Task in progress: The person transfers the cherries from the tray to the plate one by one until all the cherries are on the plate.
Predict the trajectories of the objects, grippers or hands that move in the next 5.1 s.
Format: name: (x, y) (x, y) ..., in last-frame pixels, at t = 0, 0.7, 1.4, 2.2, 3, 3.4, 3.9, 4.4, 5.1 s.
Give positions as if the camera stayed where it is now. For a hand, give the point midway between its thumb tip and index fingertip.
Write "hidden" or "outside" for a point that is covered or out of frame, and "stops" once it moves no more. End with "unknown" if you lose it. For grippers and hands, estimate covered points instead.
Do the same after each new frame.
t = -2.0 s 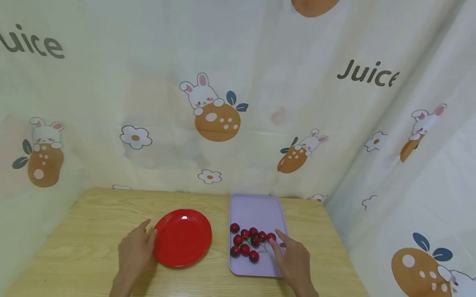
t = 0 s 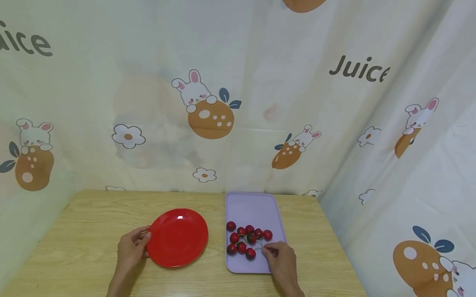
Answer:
right hand: (270, 245) (269, 244) (272, 242) (273, 241) (275, 238) stops

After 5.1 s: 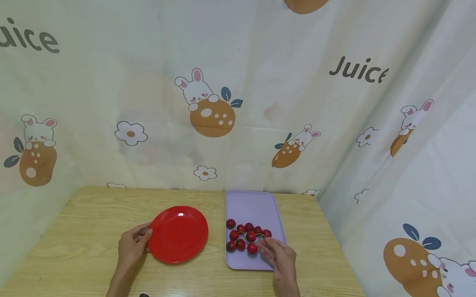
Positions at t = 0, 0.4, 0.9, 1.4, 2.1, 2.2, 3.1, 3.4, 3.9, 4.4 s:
pair of red cherries: (251, 243) (251, 242) (248, 242) (243, 242) (238, 242) (237, 242) (224, 240) (223, 241) stops
right hand: (272, 234) (271, 234) (268, 233) (264, 233) (258, 232) (258, 232) (245, 230) (244, 229) stops

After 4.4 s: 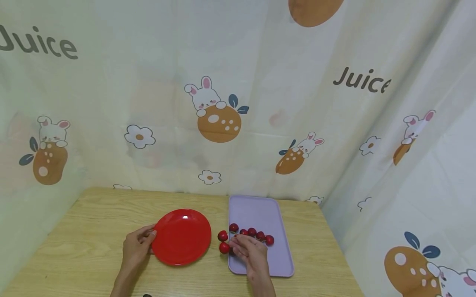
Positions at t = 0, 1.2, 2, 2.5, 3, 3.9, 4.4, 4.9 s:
pair of red cherries: (224, 242) (216, 240) (208, 241) (202, 241) (199, 241) (191, 237) (187, 236) (183, 235)
right hand: (245, 231) (236, 229) (229, 230) (223, 230) (221, 229) (213, 226) (210, 226) (206, 225)

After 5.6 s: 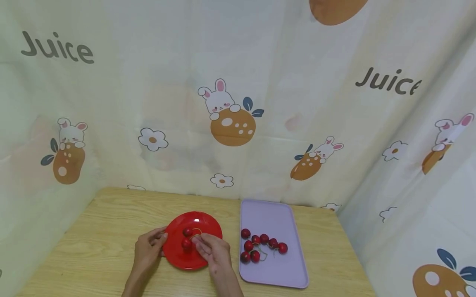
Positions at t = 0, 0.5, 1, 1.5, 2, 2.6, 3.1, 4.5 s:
pair of red cherries: (187, 238) (183, 238) (178, 238) (176, 240) (174, 240) (173, 240) (174, 239) (177, 239)
right hand: (210, 230) (205, 228) (200, 226) (198, 228) (198, 230) (197, 233) (199, 234) (226, 226)

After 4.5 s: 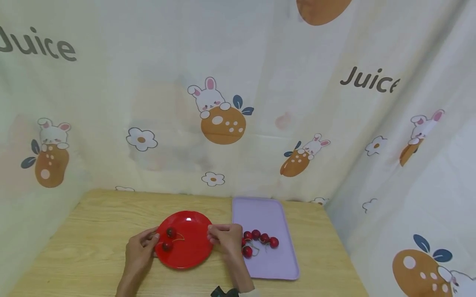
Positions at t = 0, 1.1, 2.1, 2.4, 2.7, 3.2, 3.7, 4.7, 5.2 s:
right hand: (218, 224) (255, 225) (266, 237) (265, 243) (265, 243) (266, 244) (269, 243) stops

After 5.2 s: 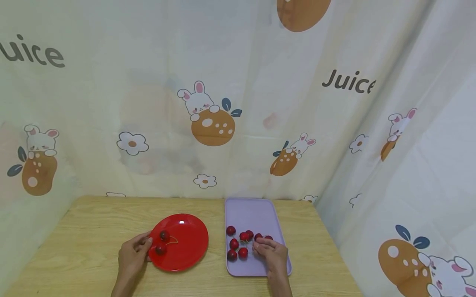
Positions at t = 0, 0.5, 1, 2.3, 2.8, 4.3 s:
pair of red cherries: (244, 245) (245, 244) (246, 243) (243, 241) (240, 240) (229, 238)
right hand: (263, 238) (263, 238) (264, 238) (262, 239) (259, 237) (249, 235)

